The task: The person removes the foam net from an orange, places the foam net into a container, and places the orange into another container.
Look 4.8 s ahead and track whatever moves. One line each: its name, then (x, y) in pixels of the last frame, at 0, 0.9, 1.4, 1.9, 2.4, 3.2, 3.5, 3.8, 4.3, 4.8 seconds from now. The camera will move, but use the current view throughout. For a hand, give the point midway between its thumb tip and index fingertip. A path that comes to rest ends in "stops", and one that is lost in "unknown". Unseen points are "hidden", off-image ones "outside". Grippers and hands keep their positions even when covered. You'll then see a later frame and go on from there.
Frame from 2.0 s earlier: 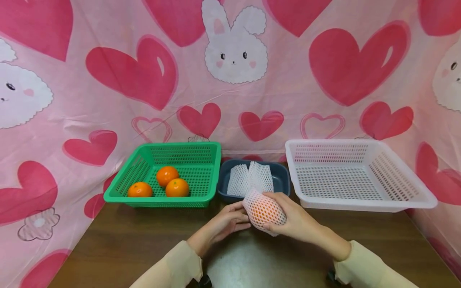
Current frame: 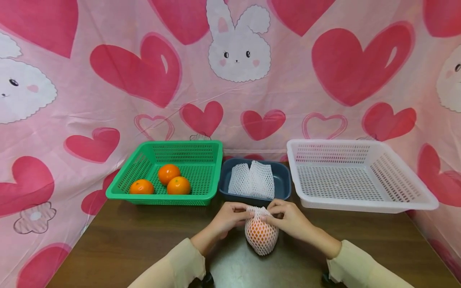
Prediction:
orange: (261, 232) (260, 232) (259, 233) (254, 233) (253, 232) (254, 227) stops
white foam net: (261, 229) (260, 227) (259, 228) (255, 227) (253, 226) (255, 221) (254, 221) (252, 220) (254, 216) (257, 211)
left hand: (255, 214) (260, 221) (260, 227) (256, 224) (254, 221) (253, 224) (252, 222) (250, 220) (252, 218) (257, 226)
right hand: (262, 221) (261, 221) (262, 231) (261, 229) (258, 221) (260, 225) (260, 227) (259, 225) (260, 218) (260, 211)

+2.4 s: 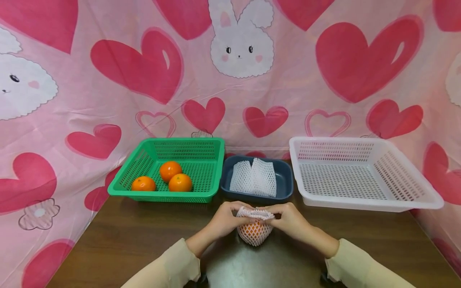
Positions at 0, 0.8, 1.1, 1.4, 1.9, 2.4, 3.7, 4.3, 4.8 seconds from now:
orange: (254, 230) (255, 225) (254, 226) (252, 225) (253, 226) (253, 223) stops
white foam net: (255, 223) (257, 219) (256, 219) (254, 217) (256, 213) (259, 208) (251, 181) (246, 171) (241, 172)
right hand: (260, 219) (262, 223) (262, 225) (260, 223) (261, 215) (261, 209) (255, 178) (249, 167) (244, 168)

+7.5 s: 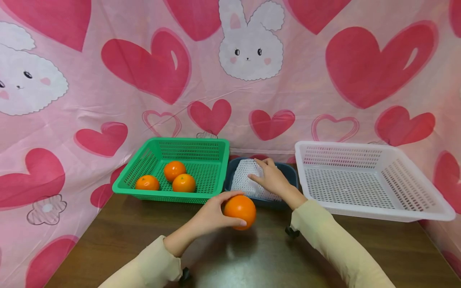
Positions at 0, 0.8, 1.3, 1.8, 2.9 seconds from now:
orange: (240, 212) (209, 193) (200, 172) (203, 168) (208, 184)
left hand: (245, 208) (211, 186) (200, 166) (203, 162) (210, 184)
right hand: (252, 168) (234, 173) (222, 179) stops

